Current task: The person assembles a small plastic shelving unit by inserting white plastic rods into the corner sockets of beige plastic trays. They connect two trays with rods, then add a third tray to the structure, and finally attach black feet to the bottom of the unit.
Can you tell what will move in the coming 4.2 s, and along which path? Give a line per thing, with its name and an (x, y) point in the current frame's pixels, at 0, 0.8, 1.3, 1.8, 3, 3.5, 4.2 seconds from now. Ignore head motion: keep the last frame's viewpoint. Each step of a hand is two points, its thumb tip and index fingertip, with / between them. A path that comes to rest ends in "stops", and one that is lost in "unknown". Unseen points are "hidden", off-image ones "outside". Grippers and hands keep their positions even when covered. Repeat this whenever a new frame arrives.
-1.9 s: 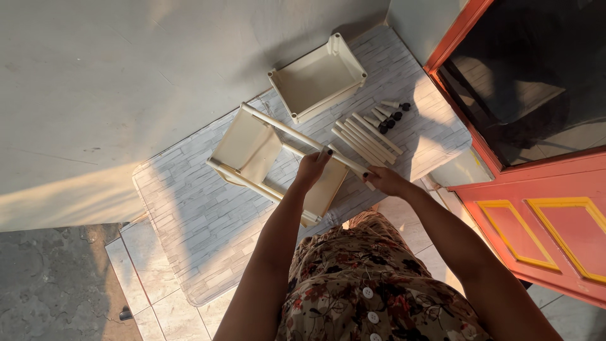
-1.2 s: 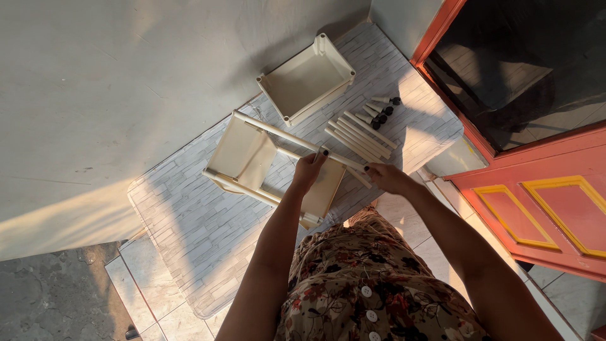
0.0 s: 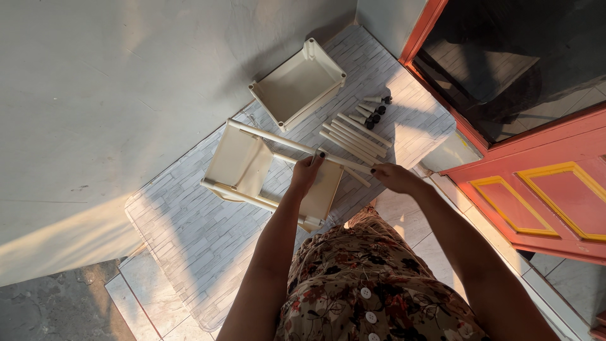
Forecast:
beige plastic tray: (321, 191) (320, 192) (321, 193) (318, 193) (337, 202) stops
white plastic rod: (348, 163) (351, 162) (350, 164) (349, 167) (359, 164) (374, 148) (372, 147)
left hand: (323, 155)/(324, 165) (322, 154)/(323, 165) (321, 155)/(322, 165) (320, 154)/(321, 163) (340, 157)/(325, 139) (339, 163)/(324, 156) (338, 177)/(316, 167)
right hand: (373, 172)/(372, 173) (376, 173)/(377, 163) (377, 177)/(375, 168) (373, 175)/(368, 186) (374, 185)/(372, 170) (394, 172)/(383, 156) (389, 162)/(377, 153)

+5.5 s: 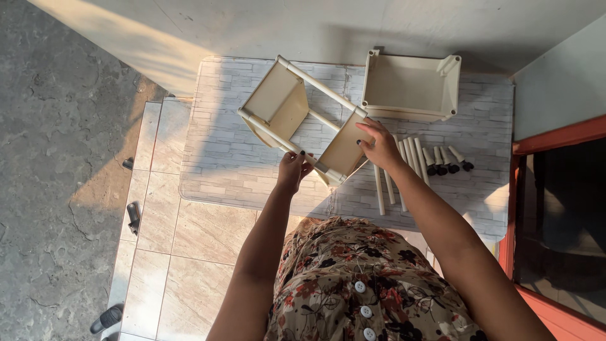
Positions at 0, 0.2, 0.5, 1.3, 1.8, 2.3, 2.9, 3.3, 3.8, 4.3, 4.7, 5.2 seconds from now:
beige plastic tray with rod legs: (276, 102) (277, 101) (276, 102) (272, 97) (275, 99) (282, 96) (281, 93) (278, 89) (271, 90) (275, 92) (285, 101) (285, 113)
beige plastic tray: (346, 150) (345, 149) (349, 146) (347, 148) (345, 150) (354, 150) (355, 153) (354, 155) (356, 160) (353, 157) (350, 163) (348, 172)
left hand: (303, 152)/(304, 152) (292, 142)/(295, 142) (286, 136)/(295, 133) (276, 131)/(290, 134) (276, 126)/(258, 124) (318, 108)/(319, 81) (323, 88)/(325, 78) (319, 88)/(327, 75) (306, 88)/(318, 68) (310, 86)/(318, 66) (300, 63)/(287, 56) (290, 72)/(282, 89)
right hand: (361, 142)/(357, 124) (348, 160)/(346, 141) (330, 189)/(324, 148) (335, 185)/(324, 154) (349, 162)/(355, 135) (355, 123)/(380, 105) (352, 130)/(377, 112) (350, 133)/(374, 117) (358, 141)/(377, 123) (356, 137)/(377, 119) (356, 139)/(373, 125) (363, 152)/(367, 139)

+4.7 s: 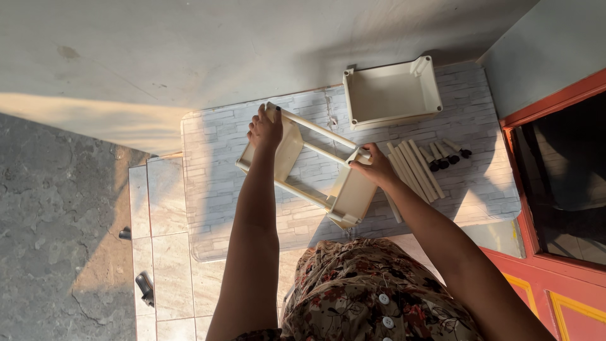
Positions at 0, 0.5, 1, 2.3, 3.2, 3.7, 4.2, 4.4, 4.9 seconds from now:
beige plastic tray with rod legs: (275, 150) (279, 160) (272, 144) (278, 158) (278, 150) (283, 121) (272, 128) (273, 132) (273, 133)
beige plastic tray: (354, 192) (356, 201) (351, 181) (355, 180) (365, 173) (367, 143) (358, 145) stops
white plastic rod: hidden hidden hidden (323, 143) (332, 110) (325, 89) (312, 101) stops
left hand: (279, 110)/(263, 105) (272, 121)/(266, 136) (247, 135)/(256, 140) (266, 167)/(258, 163) (263, 132)/(272, 148) (249, 139)/(257, 140) (235, 150)/(250, 152) (234, 158)/(241, 158) (295, 155)/(283, 161)
right hand: (351, 165)/(363, 148) (362, 177)/(361, 163) (355, 190)/(355, 176) (361, 194)/(375, 177) (382, 168)/(378, 169) (391, 163)/(390, 163) (364, 174)/(373, 162) (363, 173)/(377, 155) (338, 161)/(378, 137)

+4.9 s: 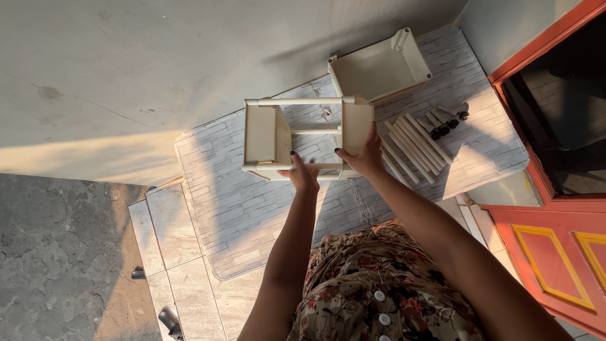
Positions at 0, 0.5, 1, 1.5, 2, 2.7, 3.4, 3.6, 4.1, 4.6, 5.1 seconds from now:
beige plastic tray with rod legs: (266, 137) (265, 137) (262, 133) (260, 133) (257, 136) (256, 128) stops
beige plastic tray: (357, 133) (356, 131) (358, 134) (355, 135) (362, 145) (391, 136) (421, 58) (421, 40) (385, 38) (384, 47) (383, 65)
left hand: (294, 155)/(282, 163) (291, 157)/(298, 156) (283, 154)/(289, 159) (278, 155)/(288, 156) (270, 158)/(281, 158) (281, 151)/(248, 163) (356, 93)/(343, 98) (361, 70)/(354, 84) (348, 63)/(338, 80) (351, 64)/(339, 83) (315, 85)/(299, 84)
right hand: (339, 152)/(375, 120) (341, 157)/(377, 119) (352, 159)/(382, 116) (351, 161)/(379, 119) (369, 167)/(384, 121) (418, 148)/(441, 117) (482, 67)/(487, 59) (484, 46)/(484, 38) (436, 45)/(435, 36) (430, 57)/(428, 46) (396, 85)/(392, 77)

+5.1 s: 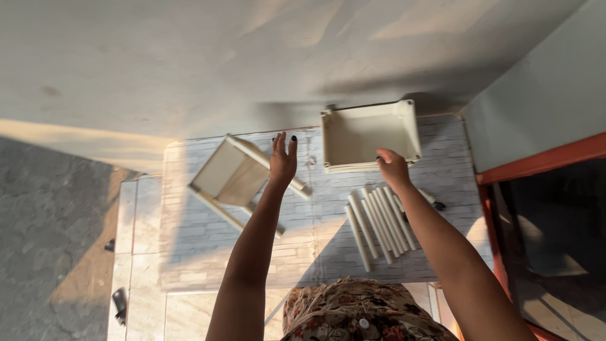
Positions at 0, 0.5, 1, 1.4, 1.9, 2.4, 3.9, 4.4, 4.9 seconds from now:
beige plastic tray with rod legs: (230, 174) (226, 173) (232, 177) (274, 190) (289, 201) (294, 205) (292, 204) (293, 207) (293, 211)
white plastic rod: (265, 164) (268, 166) (271, 175) (313, 198) (318, 202) (319, 202) (321, 205) (323, 209) (327, 219)
left hand: (295, 141)/(284, 134) (224, 181)/(209, 171) (209, 193)/(187, 174) (242, 198)/(238, 189) (280, 202)/(267, 180) (291, 210)/(276, 196) (290, 209)/(273, 196) (292, 209)/(275, 198) (292, 216)/(275, 203)
right hand: (377, 158)/(377, 149) (304, 187)/(303, 174) (300, 200)/(298, 192) (336, 231)/(340, 223) (328, 226)/(336, 208) (328, 218)/(338, 221) (335, 222)/(339, 217) (337, 227)/(343, 218) (342, 229)/(332, 237)

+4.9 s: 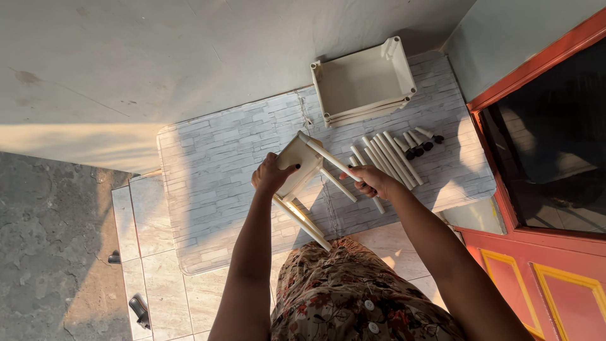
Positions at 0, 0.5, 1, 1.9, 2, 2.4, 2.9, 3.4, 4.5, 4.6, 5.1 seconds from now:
beige plastic tray with rod legs: (298, 167) (298, 167) (297, 165) (296, 162) (296, 163) (297, 163) (298, 164) (296, 166) (311, 165) stops
white plastic rod: (335, 162) (331, 159) (332, 159) (331, 153) (331, 154) (332, 155) (332, 158) (331, 157) (406, 168) (408, 166) (406, 162)
left hand: (299, 170)/(279, 163) (297, 170)/(278, 163) (296, 170)/(277, 162) (295, 166)/(277, 158) (295, 166)/(277, 158) (296, 165)/(279, 159) (297, 168)/(279, 159) (296, 168)/(277, 160) (307, 167)/(290, 162) (300, 169)/(284, 165) (288, 174)/(285, 181)
right hand: (350, 169)/(342, 180) (347, 170)/(339, 180) (348, 169)/(340, 179) (348, 167)/(339, 175) (346, 166)/(339, 176) (347, 168)/(342, 177) (348, 172)/(344, 181) (347, 165)/(340, 171) (394, 193)/(388, 175) (389, 186)/(388, 170) (341, 192)/(336, 190)

